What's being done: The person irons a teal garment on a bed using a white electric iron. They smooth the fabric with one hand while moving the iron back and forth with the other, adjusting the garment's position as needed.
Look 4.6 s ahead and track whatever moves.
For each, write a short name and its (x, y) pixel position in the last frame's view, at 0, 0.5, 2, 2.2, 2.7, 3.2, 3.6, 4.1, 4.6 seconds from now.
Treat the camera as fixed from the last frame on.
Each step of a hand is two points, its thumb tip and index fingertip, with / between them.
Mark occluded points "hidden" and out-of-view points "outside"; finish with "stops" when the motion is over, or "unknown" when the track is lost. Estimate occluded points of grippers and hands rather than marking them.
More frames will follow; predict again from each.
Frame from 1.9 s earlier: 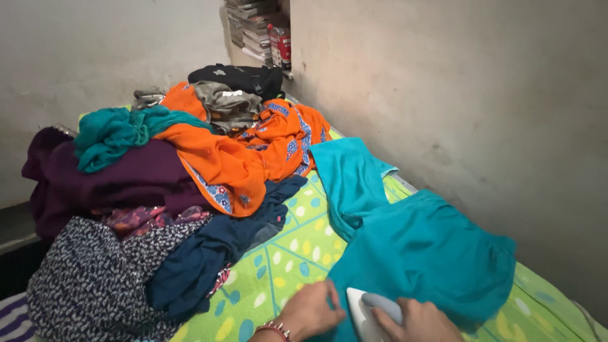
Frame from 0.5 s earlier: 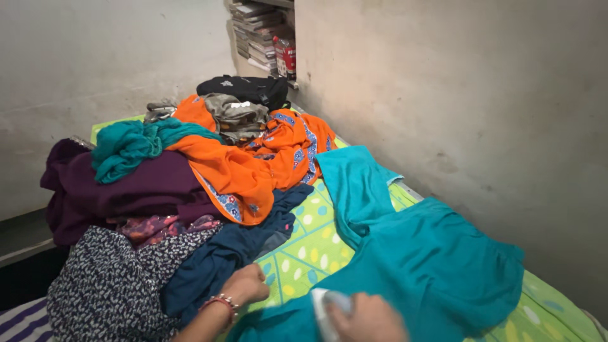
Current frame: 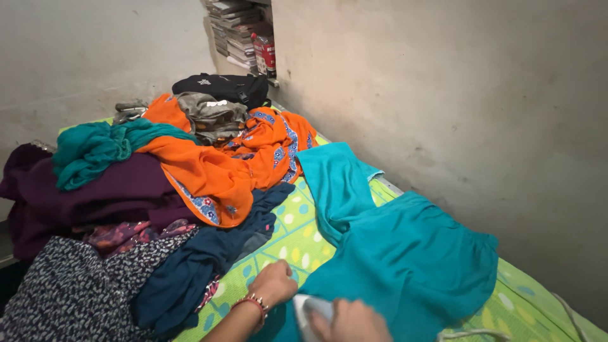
white electric iron: (316, 319) (348, 309) (398, 332) outside (418, 324) (359, 336) (315, 326) (374, 315) (304, 330)
teal garment: (391, 258) (409, 260) (395, 266) (395, 270) (377, 268) (393, 270) (393, 265) (389, 258) (393, 272)
left hand: (288, 284)/(287, 274) (273, 317)/(268, 309) (311, 317)/(296, 296) (305, 306)/(296, 300) (278, 307)/(270, 303) (269, 299)/(270, 299) (272, 284)/(271, 284) (277, 287)/(278, 282) (270, 273)/(271, 269)
right hand: (312, 315)/(341, 314) (349, 299)/(375, 300) (379, 294)/(408, 307) (405, 307)/(436, 331) (412, 280)/(437, 299) (352, 314)/(377, 327) (301, 296)/(327, 300) (358, 280)/(385, 289) (283, 304)/(312, 301)

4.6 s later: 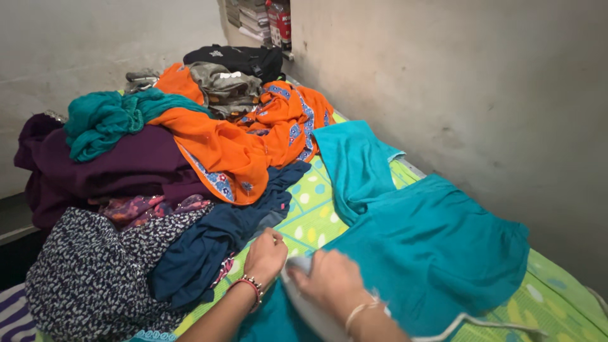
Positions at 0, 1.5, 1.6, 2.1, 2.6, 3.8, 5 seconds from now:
white electric iron: (313, 298) (437, 314) (440, 323) (460, 315) (360, 330) (404, 328) (405, 301)
left hand: (277, 242)/(278, 239) (328, 303)/(315, 265) (326, 303)/(314, 265) (320, 300)/(316, 258) (302, 253)/(301, 245) (292, 267)/(287, 261) (305, 263)/(293, 264)
right hand: (292, 272)/(321, 270) (417, 269)/(449, 287) (416, 282)/(447, 295) (435, 261)/(467, 288) (356, 324)/(382, 320) (384, 328)/(397, 309) (390, 298)/(405, 282)

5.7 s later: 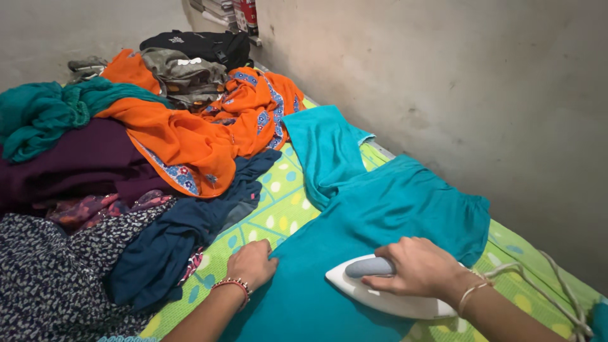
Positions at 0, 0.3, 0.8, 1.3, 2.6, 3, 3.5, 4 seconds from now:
white electric iron: (388, 288) (384, 274) (379, 258) (361, 244) (341, 258) (370, 264) (455, 264) (530, 227)
teal garment: (372, 220) (372, 220) (372, 220) (372, 220) (382, 208) (376, 206) (382, 216) (393, 200)
left hand: (275, 261)/(267, 255) (281, 260)/(270, 254) (287, 266)/(272, 261) (285, 268)/(271, 262) (276, 271)/(268, 259) (300, 262)/(287, 240) (356, 254)/(342, 238) (382, 182)/(368, 165)
right hand: (367, 283)/(377, 264) (362, 260)/(376, 249) (353, 238)/(376, 234) (333, 220)/(358, 216) (309, 226)/(335, 224) (341, 225)/(371, 230) (443, 226)/(468, 254) (516, 173)/(541, 212)

